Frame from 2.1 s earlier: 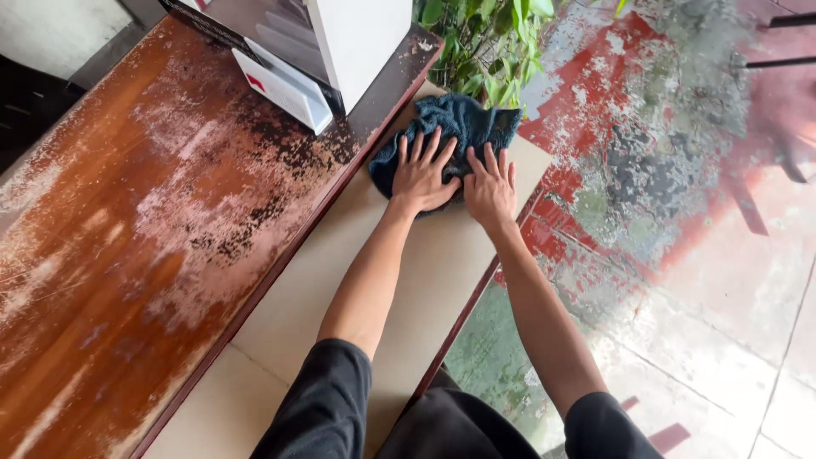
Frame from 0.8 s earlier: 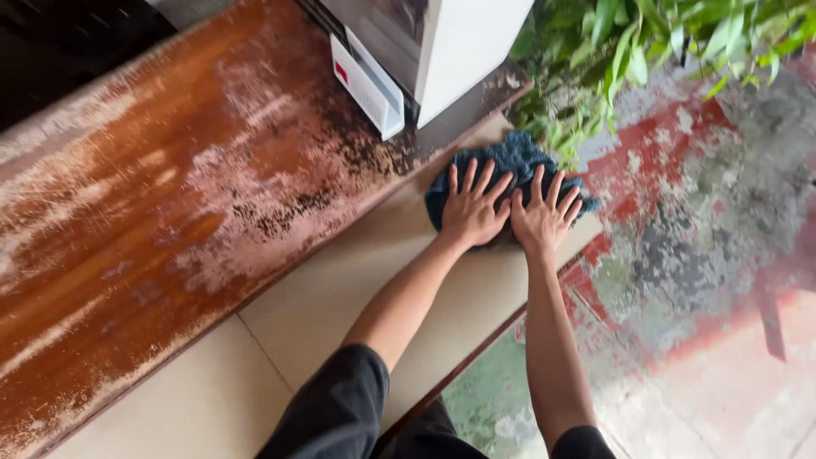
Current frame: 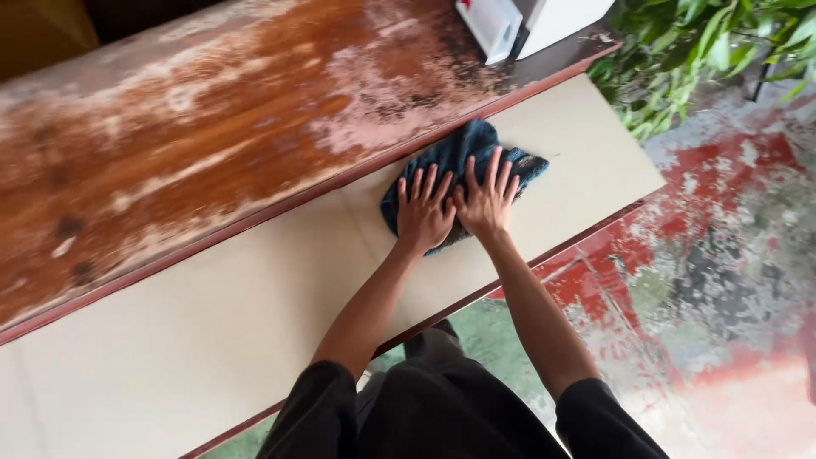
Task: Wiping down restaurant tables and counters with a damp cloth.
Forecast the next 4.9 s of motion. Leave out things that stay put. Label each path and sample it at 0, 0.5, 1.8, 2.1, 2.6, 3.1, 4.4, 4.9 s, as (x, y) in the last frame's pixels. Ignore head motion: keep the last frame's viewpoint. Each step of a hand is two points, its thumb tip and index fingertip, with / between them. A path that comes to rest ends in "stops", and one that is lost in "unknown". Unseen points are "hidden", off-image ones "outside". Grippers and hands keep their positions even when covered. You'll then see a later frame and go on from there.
dark blue cloth: (456, 181) (306, 318) (360, 113) (359, 91) (356, 112) (369, 97) (393, 99) (376, 12)
left hand: (453, 202)/(451, 172) (301, 336)/(296, 315) (368, 110)/(351, 85) (361, 82)/(348, 58) (359, 125)/(343, 91) (377, 112)/(365, 80) (404, 113)/(393, 85) (385, 12)/outside
right hand: (457, 187)/(472, 156) (311, 307)/(315, 297) (377, 102)/(373, 77) (367, 76)/(367, 51) (366, 113)/(376, 82) (382, 85)/(394, 61) (407, 88)/(406, 60) outside

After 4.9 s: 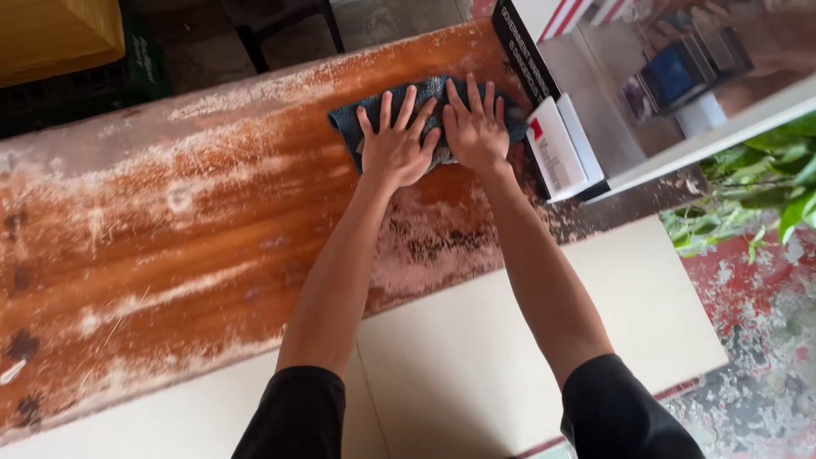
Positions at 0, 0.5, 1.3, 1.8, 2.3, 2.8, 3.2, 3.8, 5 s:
dark blue cloth: (427, 124) (427, 57) (386, 201) (360, 299) (348, 241) (317, 134) (304, 95) (306, 178) (225, 250)
left hand: (437, 133)/(431, 100) (434, 56)/(428, 28) (392, 226)/(380, 183) (357, 325)/(348, 284) (337, 254)/(332, 220) (308, 141)/(302, 113) (291, 93)/(283, 67) (299, 195)/(281, 160) (209, 267)/(202, 227)
right hand: (446, 109)/(450, 80) (442, 43)/(447, 16) (400, 200)/(401, 164) (384, 308)/(381, 277) (345, 249)/(350, 209) (317, 137)/(317, 101) (302, 91)/(303, 57) (305, 182)/(300, 142) (217, 253)/(224, 210)

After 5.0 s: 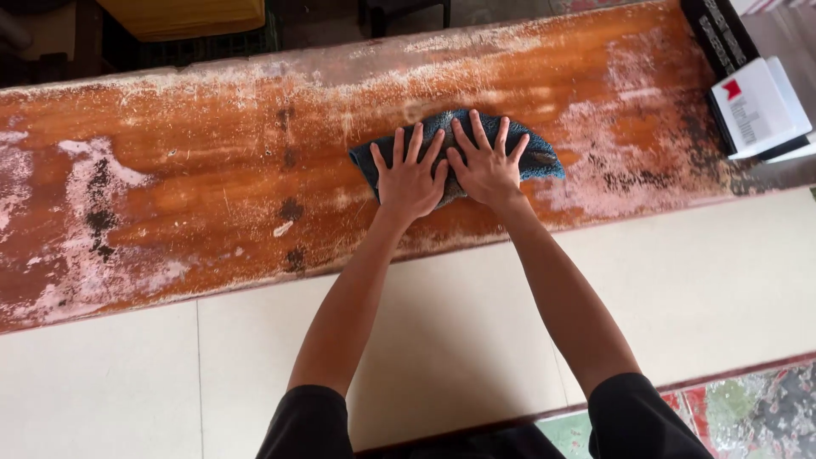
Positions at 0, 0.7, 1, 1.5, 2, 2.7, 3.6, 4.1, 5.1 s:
dark blue cloth: (454, 156) (440, 47) (445, 45) (447, 133) (423, 227) (384, 150) (357, 68) (361, 115) (282, 220)
left hand: (444, 166)/(440, 133) (431, 42)/(427, 19) (437, 51)/(429, 24) (439, 151)/(431, 117) (410, 259)/(406, 223) (369, 161)/(366, 132) (343, 70)/(334, 45) (349, 126)/(341, 97) (264, 229)/(255, 195)
right hand: (449, 157)/(455, 123) (437, 37)/(442, 15) (439, 45)/(446, 16) (441, 139)/(446, 104) (418, 248)/(421, 208) (375, 159)/(377, 126) (351, 67)/(352, 37) (353, 120)/(358, 88) (265, 221)/(270, 181)

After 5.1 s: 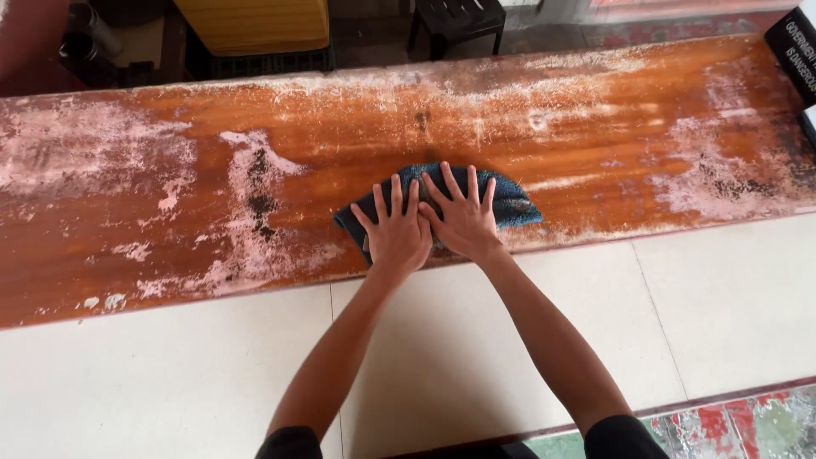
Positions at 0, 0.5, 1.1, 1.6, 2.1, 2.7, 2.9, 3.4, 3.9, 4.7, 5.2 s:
dark blue cloth: (436, 207) (422, 111) (421, 82) (428, 139) (414, 236) (394, 209) (391, 182) (378, 103) (372, 91) (360, 187) (306, 254)
left hand: (422, 214)/(412, 183) (406, 111)/(403, 85) (405, 78)/(401, 53) (412, 146)/(407, 115) (394, 252)/(390, 217) (377, 221)/(369, 189) (374, 189)/(365, 159) (364, 105)/(356, 79) (357, 88)/(351, 64) (343, 192)/(343, 159) (282, 265)/(283, 230)
right hand: (421, 207)/(426, 172) (410, 108)/(416, 80) (410, 78)/(416, 53) (416, 144)/(423, 115) (399, 246)/(405, 209) (380, 215)/(381, 183) (374, 184)/(373, 153) (367, 101)/(368, 75) (362, 89)/(366, 64) (346, 193)/(359, 162) (289, 257)/(303, 221)

